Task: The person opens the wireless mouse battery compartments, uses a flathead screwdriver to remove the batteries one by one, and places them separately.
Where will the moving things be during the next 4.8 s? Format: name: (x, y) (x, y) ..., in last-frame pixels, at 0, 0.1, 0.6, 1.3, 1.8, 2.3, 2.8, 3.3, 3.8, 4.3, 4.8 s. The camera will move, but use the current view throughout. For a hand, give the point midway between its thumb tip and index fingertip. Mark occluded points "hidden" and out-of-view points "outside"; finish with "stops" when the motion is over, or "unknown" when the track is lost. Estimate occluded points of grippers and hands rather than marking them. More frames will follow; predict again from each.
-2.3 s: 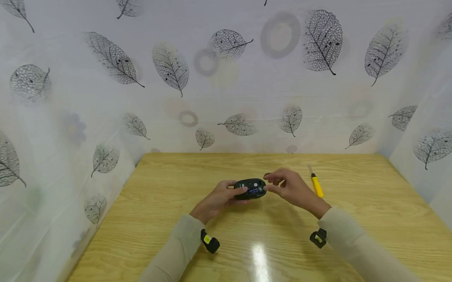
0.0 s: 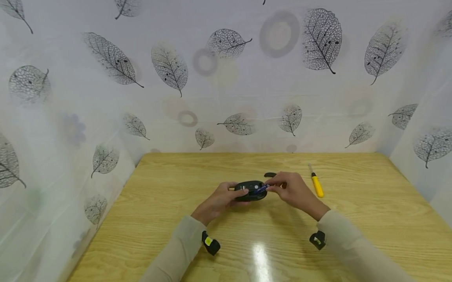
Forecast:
blue battery: (261, 189) (263, 187) (270, 182) (285, 181) (290, 183) stops
right hand: (266, 187) (267, 186) (275, 181) (289, 180) (294, 182) (297, 184) (298, 185) (298, 186) (298, 187) (299, 185) (300, 182)

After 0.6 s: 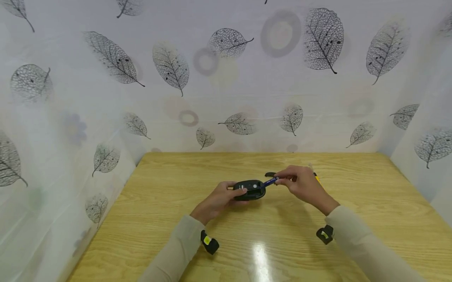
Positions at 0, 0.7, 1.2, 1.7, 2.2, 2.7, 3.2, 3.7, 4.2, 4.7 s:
black wireless mouse: (249, 190) (249, 189) (249, 190) (248, 189) (249, 190) (248, 189) (247, 189) (246, 190) (243, 193) (239, 197)
blue battery: (270, 182) (286, 181) (291, 183) stops
left hand: (245, 188) (244, 187) (243, 187) (243, 187) (243, 188) (243, 188) (243, 188) (241, 188) (239, 189) (234, 193)
right hand: (276, 181) (290, 180) (295, 182) (297, 184) (299, 185) (298, 186) (299, 187) (300, 184) (301, 182) (295, 183)

